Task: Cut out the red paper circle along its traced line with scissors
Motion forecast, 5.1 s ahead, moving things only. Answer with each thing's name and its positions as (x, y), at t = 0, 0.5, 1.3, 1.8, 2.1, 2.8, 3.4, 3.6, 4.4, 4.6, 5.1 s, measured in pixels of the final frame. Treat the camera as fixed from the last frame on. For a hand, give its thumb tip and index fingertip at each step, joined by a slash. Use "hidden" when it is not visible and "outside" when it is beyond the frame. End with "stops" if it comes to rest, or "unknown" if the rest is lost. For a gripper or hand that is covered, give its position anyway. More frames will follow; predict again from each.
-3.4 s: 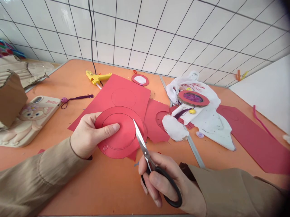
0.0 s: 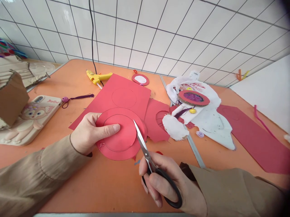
left hand: (126, 127)/(122, 127) (125, 126)/(122, 127) (121, 122)/(119, 123) (123, 124)/(120, 126) (122, 123)/(120, 124) (121, 121)/(118, 122) (123, 124)/(122, 125) (123, 124)/(121, 124) (121, 123)/(120, 124) (121, 122)/(120, 123) (122, 125)/(121, 125)
right hand: (145, 173)/(141, 176) (145, 172)/(142, 175) (145, 175)/(141, 177) (145, 176)/(142, 178) (144, 174)/(142, 177) (144, 175)/(142, 177) (143, 177)/(141, 177) (144, 176)/(142, 178) (145, 174)/(142, 178) (145, 175)/(141, 177) (146, 179)/(143, 178)

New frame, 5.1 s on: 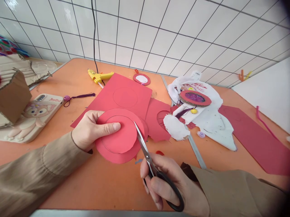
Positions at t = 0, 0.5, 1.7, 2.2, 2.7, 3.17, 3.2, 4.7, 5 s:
red paper circle: (120, 135) (119, 135) (116, 131) (114, 124) (117, 132) (116, 130) (116, 130) (145, 139) (144, 139)
black-handled scissors: (151, 165) (152, 165) (151, 167) (151, 166) (151, 165) (151, 164) (152, 165) (177, 160) (175, 159)
left hand: (124, 124)/(123, 124) (123, 125)/(122, 124) (120, 117)/(118, 120) (116, 111)/(114, 115) (121, 119)/(119, 123) (122, 118)/(119, 120) (122, 117)/(119, 120) (155, 130)/(149, 130) (154, 129)/(149, 129)
right hand: (147, 178)/(144, 177) (148, 174)/(143, 177) (148, 182)/(143, 177) (151, 179)/(143, 179) (150, 181)/(144, 180) (159, 187)/(144, 176) (160, 190)/(144, 176) (189, 179)/(169, 172) (185, 177)/(167, 171)

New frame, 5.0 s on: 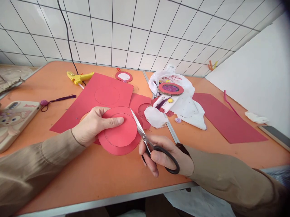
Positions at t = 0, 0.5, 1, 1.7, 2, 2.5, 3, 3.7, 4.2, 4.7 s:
right hand: (151, 154)/(143, 155) (148, 153)/(142, 155) (147, 152)/(142, 154) (146, 151)/(142, 154) (146, 151)/(142, 154) (146, 152)/(142, 155) (144, 150)/(142, 153) (144, 148)/(143, 152) (143, 148)/(142, 152) (143, 150)/(142, 153)

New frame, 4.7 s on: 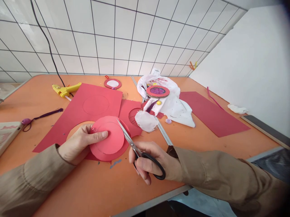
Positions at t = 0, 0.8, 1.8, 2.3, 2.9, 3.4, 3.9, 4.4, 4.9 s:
red paper circle: (109, 138) (108, 138) (109, 138) (109, 139) (109, 139) (109, 138) (103, 126) (102, 129) (103, 130)
black-handled scissors: (136, 149) (136, 150) (136, 151) (136, 150) (136, 151) (136, 151) (129, 139) (129, 141) (130, 143)
left hand: (112, 131)/(111, 136) (112, 131)/(111, 136) (111, 131)/(112, 136) (111, 132)/(112, 135) (111, 132)/(112, 136) (111, 132)/(112, 136) (103, 120)/(103, 121) (105, 121)/(103, 122) (104, 122)/(103, 125)
right hand: (132, 161)/(133, 163) (132, 162)/(133, 164) (132, 163)/(133, 164) (132, 165)/(133, 164) (132, 164)/(133, 164) (132, 163)/(133, 164) (126, 148)/(127, 152) (125, 152)/(127, 152) (126, 154)/(129, 154)

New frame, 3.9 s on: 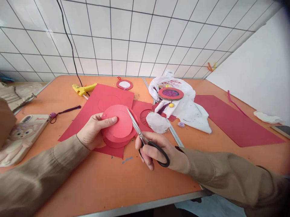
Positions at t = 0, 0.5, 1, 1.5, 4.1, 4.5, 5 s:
red paper circle: (117, 124) (116, 126) (117, 127) (117, 128) (118, 132) stops
black-handled scissors: (142, 137) (142, 139) (143, 141) (143, 142) (144, 147) stops
left hand: (119, 117)/(118, 118) (120, 119)/(118, 120) (120, 120)/(118, 122) (120, 120)/(118, 123) (61, 146)/(56, 143) (73, 134)/(68, 136) (111, 103)/(107, 99)
right hand: (139, 146)/(139, 149) (138, 148)/(139, 150) (139, 151)/(141, 152) (140, 149)/(141, 152) (142, 155)/(141, 158) (141, 154)/(141, 158) (140, 157)/(141, 158)

